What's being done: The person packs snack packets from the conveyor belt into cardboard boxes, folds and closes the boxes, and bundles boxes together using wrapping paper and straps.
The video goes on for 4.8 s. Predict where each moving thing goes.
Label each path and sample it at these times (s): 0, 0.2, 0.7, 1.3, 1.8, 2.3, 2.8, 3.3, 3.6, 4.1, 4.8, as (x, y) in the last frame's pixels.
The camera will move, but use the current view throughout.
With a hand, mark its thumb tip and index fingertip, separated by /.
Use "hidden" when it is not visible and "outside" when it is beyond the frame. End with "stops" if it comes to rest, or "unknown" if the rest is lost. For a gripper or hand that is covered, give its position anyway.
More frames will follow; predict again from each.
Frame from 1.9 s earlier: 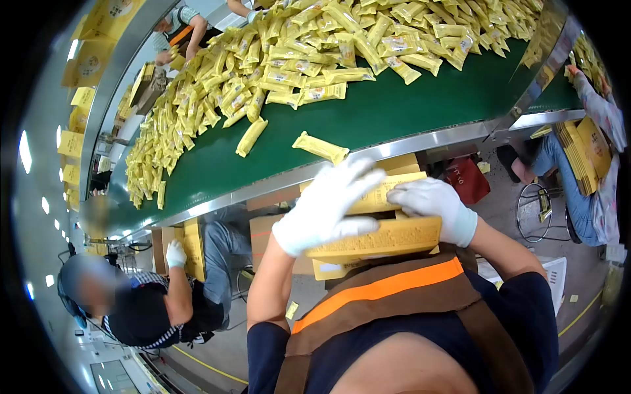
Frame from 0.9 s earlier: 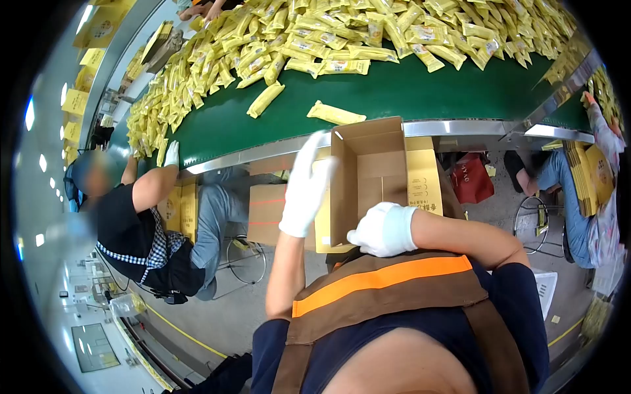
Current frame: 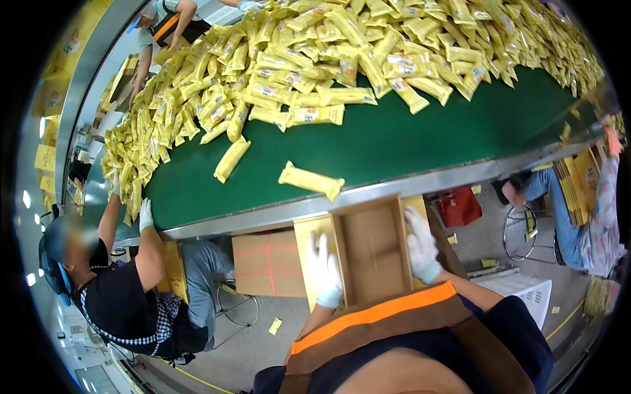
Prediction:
yellow cardboard box: (372, 251) (388, 245) stops
bunch of yellow snack packets: hidden (231, 153) (264, 144) (307, 175) (320, 132) (329, 156) (339, 168) (341, 143) (344, 146) (337, 150) (264, 162)
bunch of yellow snack packets: hidden hidden hidden (418, 127) (399, 62) (443, 132) (451, 163) (444, 147) (443, 118) (378, 103) (424, 138)
left hand: (338, 255)/(325, 233) (272, 192)/(242, 174) (271, 162)/(263, 152) (294, 193)/(294, 164) (318, 148)/(313, 127) (320, 170)/(322, 141) (336, 186)/(327, 153) (347, 167)/(336, 131) (355, 167)/(341, 127) (349, 174)/(333, 125) (278, 155)/(238, 132)
right hand: (409, 234)/(409, 210) (401, 126)/(391, 109) (295, 110)/(275, 84) (421, 107)/(406, 105) (408, 72)/(402, 52) (449, 143)/(449, 122) (458, 172)/(455, 151) (449, 161)/(449, 135) (436, 109)/(432, 105) (376, 127)/(380, 90) (431, 160)/(427, 115)

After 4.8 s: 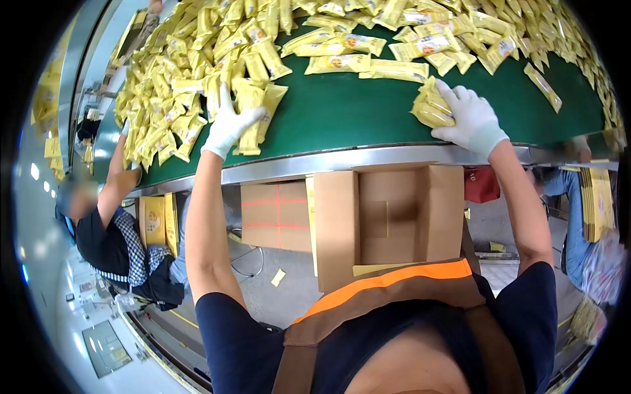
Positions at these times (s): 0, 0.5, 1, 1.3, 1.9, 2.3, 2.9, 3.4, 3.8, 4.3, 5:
bunch of yellow snack packets: (252, 116) (271, 118) (289, 124) (286, 126) (398, 205) (410, 195) (412, 189) stops
bunch of yellow snack packets: (434, 105) (394, 79) (423, 103) (430, 94) (377, 257) (388, 251) (408, 239) stops
bunch of yellow snack packets: hidden hidden hidden hidden hidden hidden hidden (351, 110) (360, 117) (320, 99) (310, 111)
bunch of yellow snack packets: hidden hidden hidden hidden hidden hidden hidden (415, 99) (396, 101) (437, 63) (477, 57)
left hand: (266, 110)/(229, 85) (290, 118)/(269, 93) (310, 141)/(273, 92) (302, 142)/(269, 92) (391, 239)/(421, 177) (407, 206)/(429, 176) (387, 76)/(387, 51) (358, 110)/(338, 87) (359, 139)/(360, 104) (312, 108)/(309, 73) (309, 117)/(296, 98)
right hand: (438, 130)/(440, 81) (386, 90)/(384, 65) (434, 129)/(422, 82) (441, 123)/(431, 70) (389, 266)/(372, 249) (409, 266)/(396, 254) (454, 29)/(450, 19) (443, 79)/(438, 57) (407, 118)/(415, 101) (441, 73)/(452, 65) (474, 55)/(466, 55)

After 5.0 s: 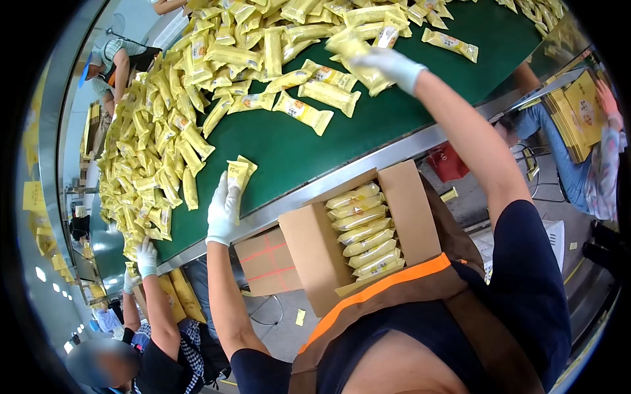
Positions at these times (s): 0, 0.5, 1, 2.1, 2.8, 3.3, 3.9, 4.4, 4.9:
bunch of yellow snack packets: (238, 179) (277, 139) (275, 133) (360, 107) (312, 131) (328, 128) (259, 215) (386, 200) (389, 196)
bunch of yellow snack packets: (359, 59) (396, 105) (380, 61) (398, 88) (394, 87) (374, 103) (417, 109) (382, 258) (398, 245)
left hand: (236, 186)/(225, 172) (286, 145)/(264, 118) (290, 126)/(280, 108) (378, 116)/(352, 70) (328, 149)/(312, 100) (342, 156)/(322, 104) (228, 250)/(253, 185) (387, 230)/(392, 181) (383, 204)/(395, 180)
right hand: (352, 60)/(353, 60) (411, 126)/(406, 87) (397, 69)/(380, 41) (416, 105)/(408, 72) (417, 104)/(409, 72) (399, 122)/(378, 77) (456, 146)/(406, 114) (398, 269)/(370, 260) (406, 159)/(387, 142)

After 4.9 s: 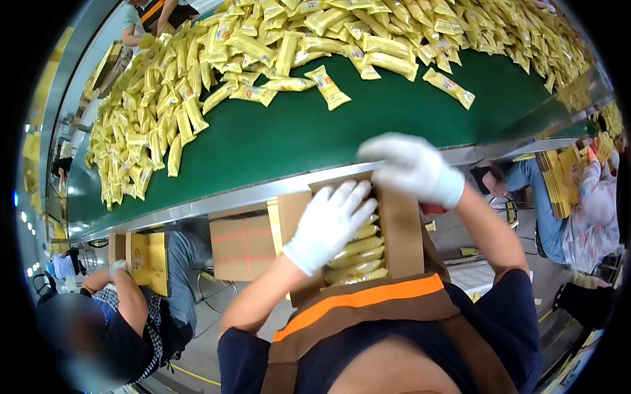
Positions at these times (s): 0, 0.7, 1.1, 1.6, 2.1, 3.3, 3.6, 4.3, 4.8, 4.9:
yellow cardboard box: (351, 236) (351, 236) (351, 236) (351, 236) (351, 236) (325, 261) (52, 165) hidden hidden hidden
bunch of yellow snack packets: hidden (270, 110) (265, 121) (299, 138) (269, 172) (337, 237) hidden hidden hidden hidden
bunch of yellow snack packets: hidden (353, 92) (354, 95) (336, 126) (357, 249) (329, 290) hidden hidden hidden hidden
left hand: (348, 216)/(365, 196) (287, 138)/(281, 132) (264, 139)/(250, 111) (290, 153)/(284, 129) (251, 162)/(266, 139) (243, 205)/(250, 181) (316, 225)/(312, 208) (337, 237)/(324, 216) (301, 229)/(294, 219) (299, 229)/(292, 218)
right hand: (379, 177)/(365, 158) (377, 100)/(357, 89) (361, 101)/(365, 90) (347, 128)/(349, 117) (384, 249)/(369, 234) (397, 249)/(392, 236) unknown

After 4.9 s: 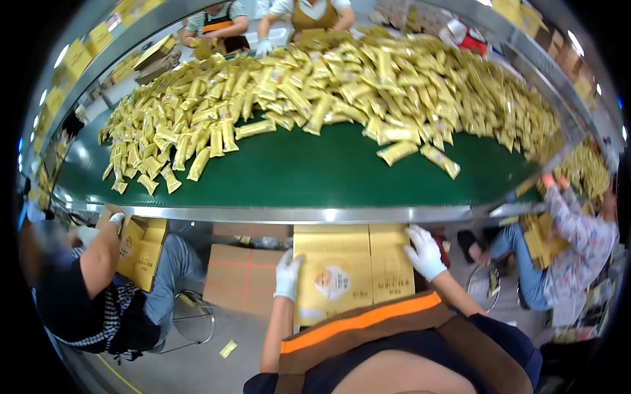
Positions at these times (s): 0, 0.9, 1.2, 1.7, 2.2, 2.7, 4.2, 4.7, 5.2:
yellow cardboard box: (353, 271) (379, 280) (394, 264) (408, 272) (381, 272) (391, 249) (403, 256) stops
left hand: (301, 257)/(294, 249) (328, 266)/(313, 239) (331, 263)/(359, 233) (412, 254)/(407, 241) (378, 242)/(375, 229) (352, 281)/(344, 270) (377, 243)/(360, 218) (334, 187)/(306, 158) (331, 170)/(306, 146)
right hand: (404, 250)/(406, 231) (426, 238)/(433, 239) (417, 271)/(419, 270) (423, 252)/(420, 244) (427, 268)/(414, 272) (436, 292)/(428, 280) (455, 178)/(460, 160) (379, 65)/(380, 53) (378, 150)/(368, 128)

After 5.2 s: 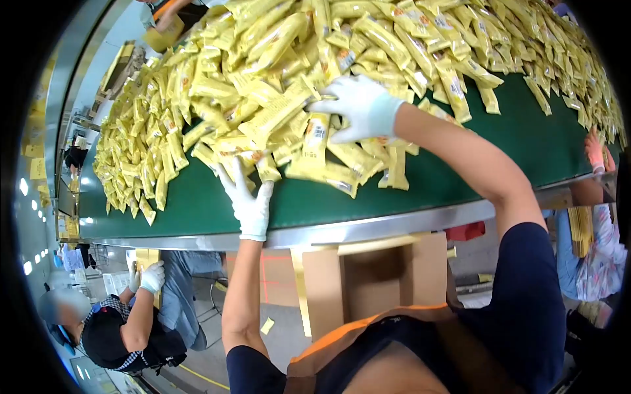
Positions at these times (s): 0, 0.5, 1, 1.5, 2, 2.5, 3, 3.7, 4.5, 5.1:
bunch of yellow snack packets: hidden (339, 151) (324, 162) (346, 175) (337, 190) (344, 201) (287, 188) (279, 217) (336, 181) (305, 223)
bunch of yellow snack packets: hidden (441, 134) (456, 132) (437, 158) (481, 129) (481, 159) (415, 115) (471, 167) (465, 161) (457, 297)
left hand: (272, 181)/(233, 158) (342, 191)/(332, 148) (319, 187)/(310, 150) (337, 197)/(334, 164) (343, 195)/(333, 168) (350, 221)/(324, 188) (292, 185)/(276, 176) (293, 231)/(251, 201) (342, 206)/(314, 158) (340, 253)/(323, 204)
right hand: (334, 136)/(315, 102) (402, 188)/(391, 165) (465, 142)/(471, 124) (445, 170)/(456, 153) (474, 134)/(476, 116) (476, 177)/(490, 135) (410, 133)/(418, 88) (474, 188)/(482, 148) (468, 184)/(473, 139) (475, 307)/(465, 269)

